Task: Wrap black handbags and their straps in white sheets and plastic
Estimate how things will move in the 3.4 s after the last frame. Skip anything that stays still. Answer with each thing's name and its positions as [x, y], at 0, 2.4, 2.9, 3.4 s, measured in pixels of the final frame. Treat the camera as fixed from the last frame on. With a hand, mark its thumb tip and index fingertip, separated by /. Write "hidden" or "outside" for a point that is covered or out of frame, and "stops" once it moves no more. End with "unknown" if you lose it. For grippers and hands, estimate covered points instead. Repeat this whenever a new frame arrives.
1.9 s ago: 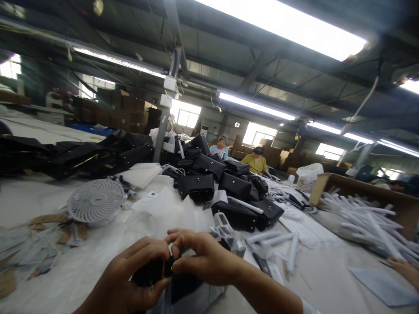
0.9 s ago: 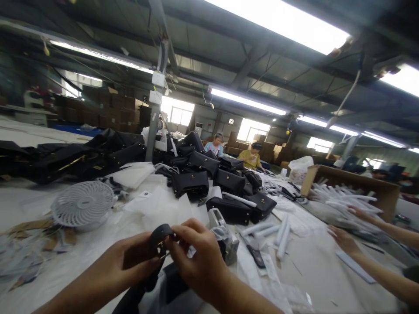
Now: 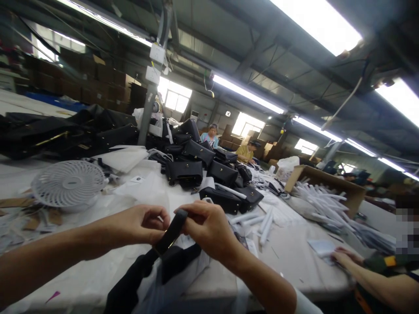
black handbag with buckled strap: [169, 270] [197, 265] [178, 269] [166, 272]
right hand: [182, 221]/[172, 216] [193, 249]/[190, 231] [182, 246]/[174, 241] [193, 257]/[186, 250]

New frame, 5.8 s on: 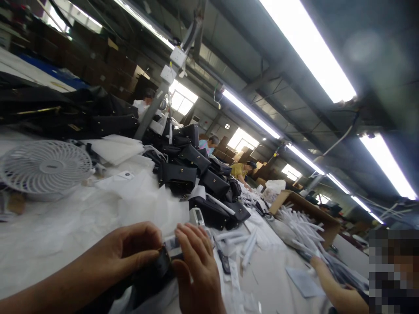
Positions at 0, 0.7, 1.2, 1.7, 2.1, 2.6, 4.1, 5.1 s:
black handbag with buckled strap: [154, 283] [154, 279] [155, 283] [148, 293] [135, 302] outside outside outside
clear plastic strap sleeve: [173, 244] hidden hidden hidden hidden [200, 234] stops
right hand: [174, 264]/[173, 237] [166, 237]/[165, 223] [180, 233]/[176, 224] [181, 227]/[172, 221] [174, 227]/[161, 216] outside [98, 311]/[89, 285] [96, 312]/[94, 278]

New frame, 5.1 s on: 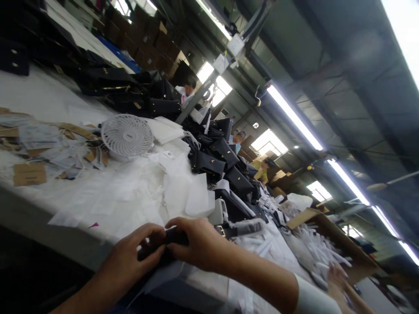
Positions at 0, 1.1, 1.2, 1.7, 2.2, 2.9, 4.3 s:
black handbag with buckled strap: [177, 266] [221, 256] [219, 254] [222, 256] [216, 250] [213, 251] [197, 248]
clear plastic strap sleeve: [249, 227] [251, 221] [246, 218] [241, 226] [234, 229] [220, 230] [217, 210]
left hand: [163, 246]/[163, 239] [255, 223]/[239, 235] [250, 218]/[235, 232] [230, 230]/[218, 232] [224, 232]/[214, 227] [230, 220]/[221, 230] unknown
right hand: [169, 252]/[164, 229] [254, 224]/[251, 209] [251, 222]/[249, 209] [239, 242]/[233, 218] [233, 238]/[228, 220] [221, 242]/[217, 219] [246, 221]/[238, 205]

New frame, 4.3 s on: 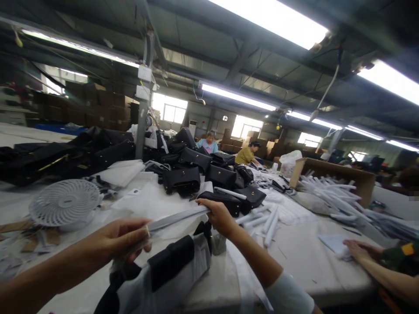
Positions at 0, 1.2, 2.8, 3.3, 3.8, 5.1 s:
black handbag with buckled strap: [167, 270] [158, 273] [164, 249] [164, 249] [164, 249] [159, 254]
clear plastic strap sleeve: [175, 220] [178, 200] stops
clear plastic strap sleeve: hidden hidden [233, 250] [233, 250] [237, 248] outside
right hand: [209, 213]/[195, 203] [196, 263]/[211, 242] [230, 265]/[232, 260] [235, 261]/[233, 258] [237, 257]/[237, 247] outside

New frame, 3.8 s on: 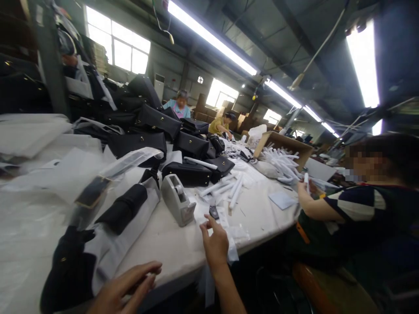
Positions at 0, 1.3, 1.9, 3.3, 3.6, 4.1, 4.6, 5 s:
black handbag with buckled strap: [105, 240] [95, 249] [78, 255] [79, 256] [80, 257] [82, 257] [106, 230] [103, 228]
clear plastic strap sleeve: [204, 218] outside outside outside outside outside outside outside
left hand: [159, 268]/[165, 258] outside outside outside outside outside [38, 271]/[62, 258] outside/[38, 268]
right hand: [203, 227]/[204, 217] outside outside outside outside [29, 313]/[27, 313] outside/[41, 311] [28, 301]/[32, 305]

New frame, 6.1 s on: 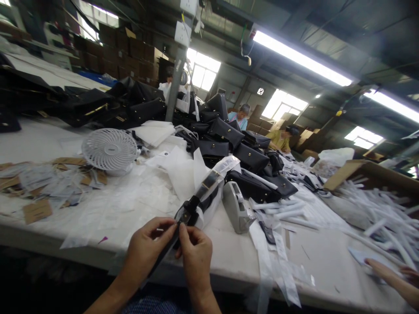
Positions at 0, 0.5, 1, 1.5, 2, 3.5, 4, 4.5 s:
clear plastic strap sleeve: [165, 249] [173, 237] [173, 231] [163, 247] [153, 263] hidden hidden [174, 238]
piece of clear tape: hidden hidden hidden hidden hidden [252, 209] [252, 222] [190, 245]
left hand: [178, 226]/[176, 224] [172, 238]/[179, 227] [169, 254]/[182, 244] [150, 270]/[160, 262] [154, 244]/[156, 244] unknown
right hand: [181, 223]/[176, 232] [181, 221]/[173, 236] [181, 220]/[180, 243] [181, 220]/[181, 244] [182, 220]/[181, 244] [256, 207]/[253, 211] [256, 221]/[252, 228] [196, 238]/[192, 248]

